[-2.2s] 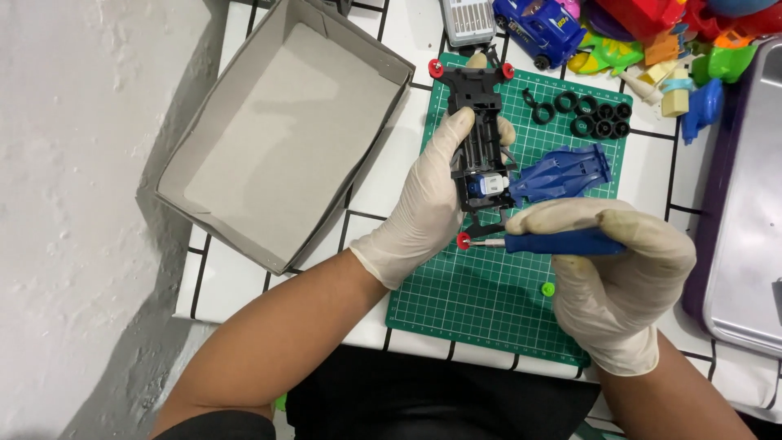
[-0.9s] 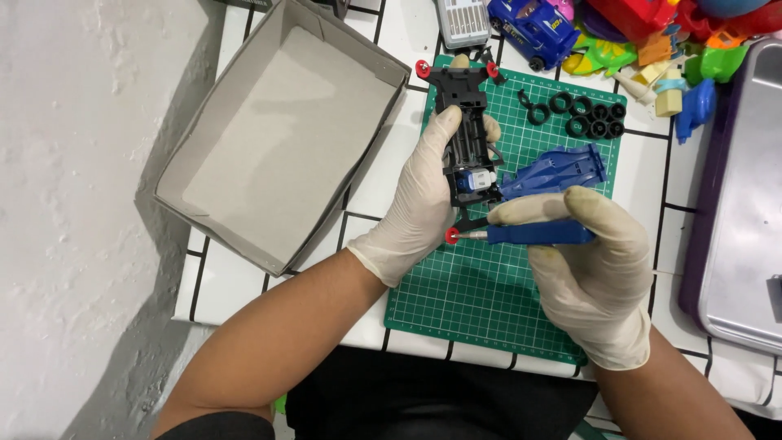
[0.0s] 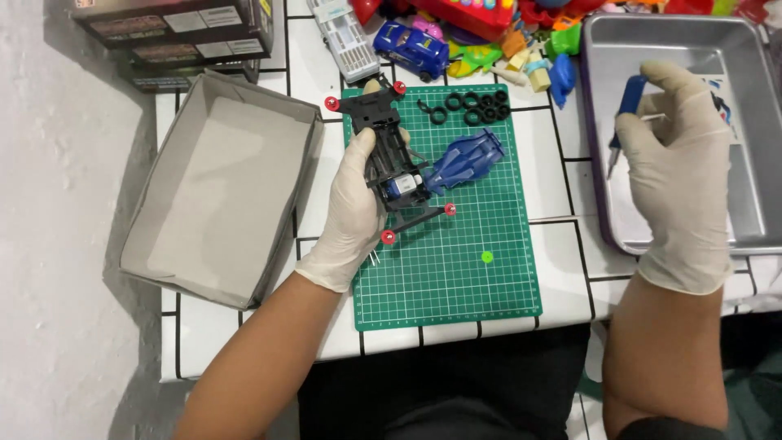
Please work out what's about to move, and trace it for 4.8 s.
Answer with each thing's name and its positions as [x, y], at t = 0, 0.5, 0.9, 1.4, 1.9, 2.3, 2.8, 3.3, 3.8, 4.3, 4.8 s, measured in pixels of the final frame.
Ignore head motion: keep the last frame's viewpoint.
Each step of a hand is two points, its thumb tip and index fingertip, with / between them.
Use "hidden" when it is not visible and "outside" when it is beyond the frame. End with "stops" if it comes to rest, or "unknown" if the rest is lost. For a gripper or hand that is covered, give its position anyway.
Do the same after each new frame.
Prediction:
black toy car chassis with red rollers: [390, 156] [421, 180] [425, 182] [424, 184] [416, 181] [412, 172] [417, 169] stops
blue-handled screwdriver: [626, 116] [664, 167] stops
blue and white AA battery: hidden hidden [692, 208] [682, 207] [713, 142] [458, 154] [426, 171] [419, 171] stops
blue and white AA battery: hidden hidden [710, 203] [697, 207] [713, 180] [476, 157] [462, 178] [454, 184] [464, 181] [463, 181] [458, 180]
left hand: [367, 132]/[371, 91] [408, 149]/[438, 142] [411, 153]/[439, 152] [408, 156]/[438, 154] [387, 144]/[437, 150] [380, 140]/[419, 143] [392, 137]/[438, 142] [394, 138]/[437, 140] [401, 140]/[439, 146] [415, 150]/[440, 140] [414, 151]/[437, 132]
right hand: [626, 121]/[643, 68] [683, 161]/[688, 134] [706, 208]/[717, 190] [681, 224]/[691, 214] [712, 157]/[718, 120] [474, 184]/[447, 141] [440, 193]/[426, 168] [428, 193]/[419, 173] [426, 199]/[431, 175] [430, 191]/[428, 170] [424, 190]/[426, 170]

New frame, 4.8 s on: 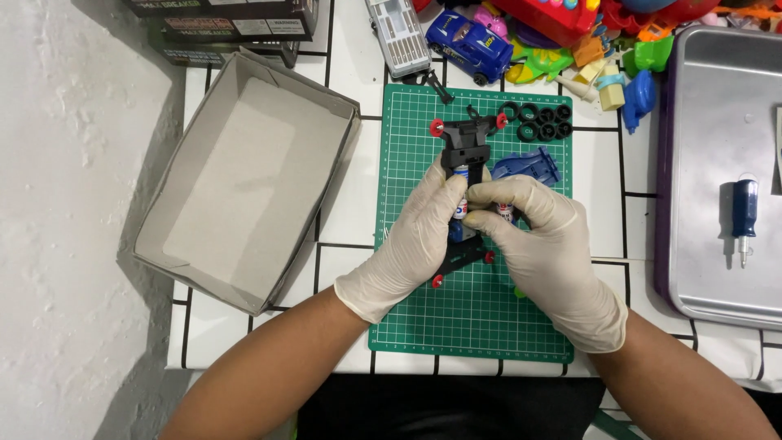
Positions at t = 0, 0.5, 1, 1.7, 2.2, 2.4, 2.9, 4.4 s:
black toy car chassis with red rollers: [463, 198] [475, 198] [471, 196] [478, 203] [481, 206] [485, 206] [493, 207] [491, 212]
blue and white AA battery: [459, 196] [466, 189] [460, 189] [469, 193] [472, 199] [477, 199] [486, 201] [485, 209]
blue and white AA battery: [505, 213] [536, 187] [535, 177] [508, 196] [489, 202] [492, 201] [502, 202] [500, 211]
left hand: [461, 176]/[489, 155] [476, 185]/[498, 160] [469, 185]/[494, 159] [477, 190]/[503, 156] [486, 191]/[502, 136] [492, 198]/[504, 133] [504, 216]/[518, 163] [502, 216]/[514, 188]
right hand: [464, 217]/[470, 197] [516, 200]/[507, 163] [529, 187]/[548, 136] [502, 201]/[525, 172] [497, 193]/[500, 173] [500, 192]/[515, 173] [502, 197]/[511, 183] [516, 182]/[525, 168]

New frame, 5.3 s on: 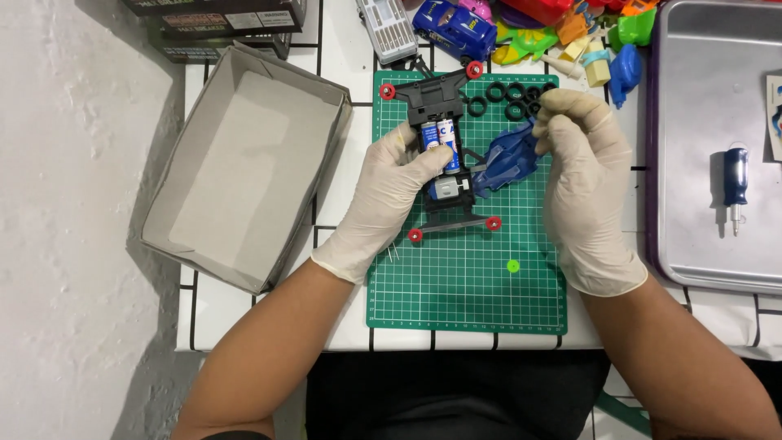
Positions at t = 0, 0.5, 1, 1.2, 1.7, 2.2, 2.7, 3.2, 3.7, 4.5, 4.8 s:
black toy car chassis with red rollers: [442, 150] [443, 150] [470, 179] [473, 181] [454, 160] [456, 170] [454, 168] [455, 168] [467, 173] [439, 162] [408, 149]
blue and white AA battery: [431, 143] [432, 142] [463, 177] [467, 177] [447, 154] [454, 159] [451, 158] [452, 165] [465, 164] hidden hidden
blue and white AA battery: [448, 143] [449, 142] [479, 177] [484, 179] [463, 155] [467, 162] [463, 161] [486, 167] [505, 172] [726, 193] outside
left hand: [450, 150]/[454, 127] [450, 150]/[454, 129] [491, 180]/[490, 135] [492, 185]/[491, 135] [474, 158]/[464, 107] [466, 154]/[469, 106] [459, 149]/[466, 102] [457, 149]/[473, 112] [463, 152]/[467, 90] [423, 131]/[450, 122] [389, 119]/[421, 113]
right hand: [555, 120]/[548, 100] [535, 133]/[531, 126] [498, 150]/[482, 142] [496, 153]/[478, 128] [483, 149]/[504, 117] [461, 174]/[475, 147] [455, 176]/[472, 142] [497, 151]/[488, 147] [457, 177]/[462, 170] [771, 202]/[741, 193] outside

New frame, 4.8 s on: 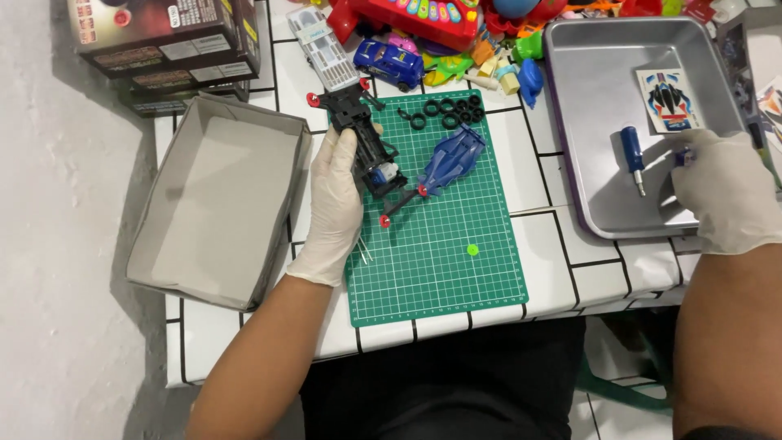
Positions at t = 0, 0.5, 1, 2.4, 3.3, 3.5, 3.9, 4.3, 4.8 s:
black toy car chassis with red rollers: [367, 149] [311, 143] [337, 138] [386, 165] [411, 203] stops
blue and white AA battery: [684, 156] [675, 173] stops
black plastic wheel rim: [477, 115] [477, 115] [477, 115] [477, 115] [477, 115] [484, 113] [482, 117] [469, 106] [444, 125]
left hand: [348, 130]/[374, 124] [290, 129]/[321, 109] [330, 129]/[344, 107] [374, 168]/[373, 150] [412, 139]/[411, 116] [420, 128]/[420, 113] [419, 119]/[418, 114] [436, 119]/[428, 95] [431, 122]/[430, 101]
right hand: [689, 169]/[677, 140] [450, 244]/[457, 248] [435, 186]/[431, 176] [413, 187]/[408, 160] [494, 116]/[483, 96] [489, 117]/[482, 103] [483, 120]/[480, 109] [471, 109]/[471, 75] [444, 131]/[453, 107]

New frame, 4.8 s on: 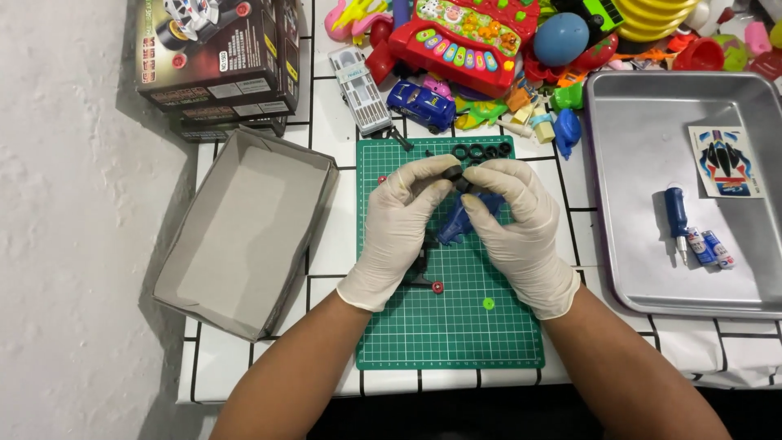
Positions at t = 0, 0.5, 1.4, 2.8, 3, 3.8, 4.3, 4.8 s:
blue toy car body shell: [459, 220] [459, 220] [459, 220] [459, 220] [459, 220] [474, 209] [478, 216] [488, 242]
black rubber tire: [452, 174] [461, 178] [467, 191] [458, 190] [497, 157] hidden hidden hidden
black rubber tire: [478, 167] [478, 167] [478, 167] [478, 167] [478, 167] [476, 167] [465, 190] [471, 211]
black plastic wheel rim: [463, 183] [466, 183] [470, 191] [460, 190] [497, 157] hidden hidden hidden
left hand: [449, 180]/[450, 158] [461, 187]/[460, 169] [463, 200]/[465, 170] [456, 186]/[456, 173] [447, 180]/[450, 164] [467, 167]/[470, 166] [464, 195]/[464, 195] [469, 219]/[467, 219]
right hand: [462, 190]/[472, 168] [463, 190]/[474, 173] [467, 200]/[479, 176] [451, 198]/[464, 167] [492, 167]/[504, 139] [502, 171]/[495, 157] [496, 170]/[486, 157] [488, 176]/[482, 155]

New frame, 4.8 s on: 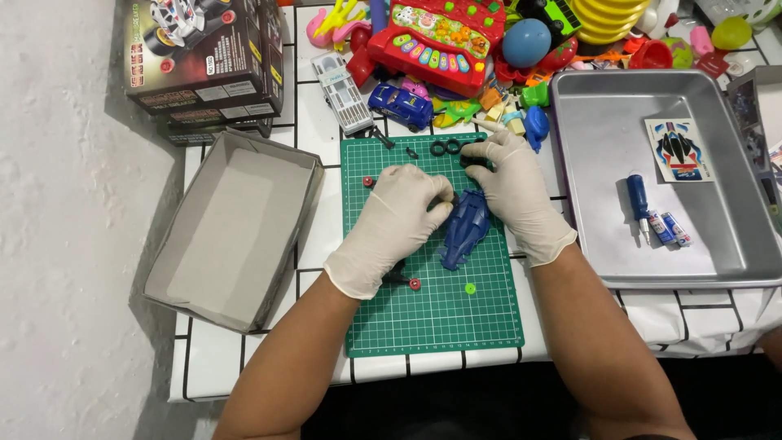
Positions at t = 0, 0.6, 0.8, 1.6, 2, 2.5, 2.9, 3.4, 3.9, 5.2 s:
black rubber tire: [450, 199] [425, 149] [436, 157] [443, 161] [445, 158] [447, 164] [452, 159] [458, 170] [457, 170] hidden
black plastic wheel rim: [468, 161] [462, 152] [448, 165] [448, 164] [448, 161] [449, 165] [452, 159] [458, 170] [457, 170] hidden
black plastic wheel rim: hidden hidden hidden hidden hidden hidden hidden hidden [488, 152] [442, 168]
left hand: [447, 207]/[445, 207] [423, 155]/[422, 125] [432, 163]/[438, 136] [447, 173]/[445, 143] [443, 168]/[445, 140] [444, 166]/[449, 147] [439, 160]/[443, 146] [430, 158]/[434, 133] [431, 160]/[435, 146] [441, 175]/[440, 146]
right hand: [465, 167]/[458, 148] [456, 159]/[459, 134] [442, 172]/[451, 148] [438, 172]/[452, 142] [444, 168]/[457, 144] [445, 173]/[457, 157] [443, 172]/[451, 144] [462, 167]/[464, 138] [476, 152]/[475, 140] [441, 173]/[454, 158]

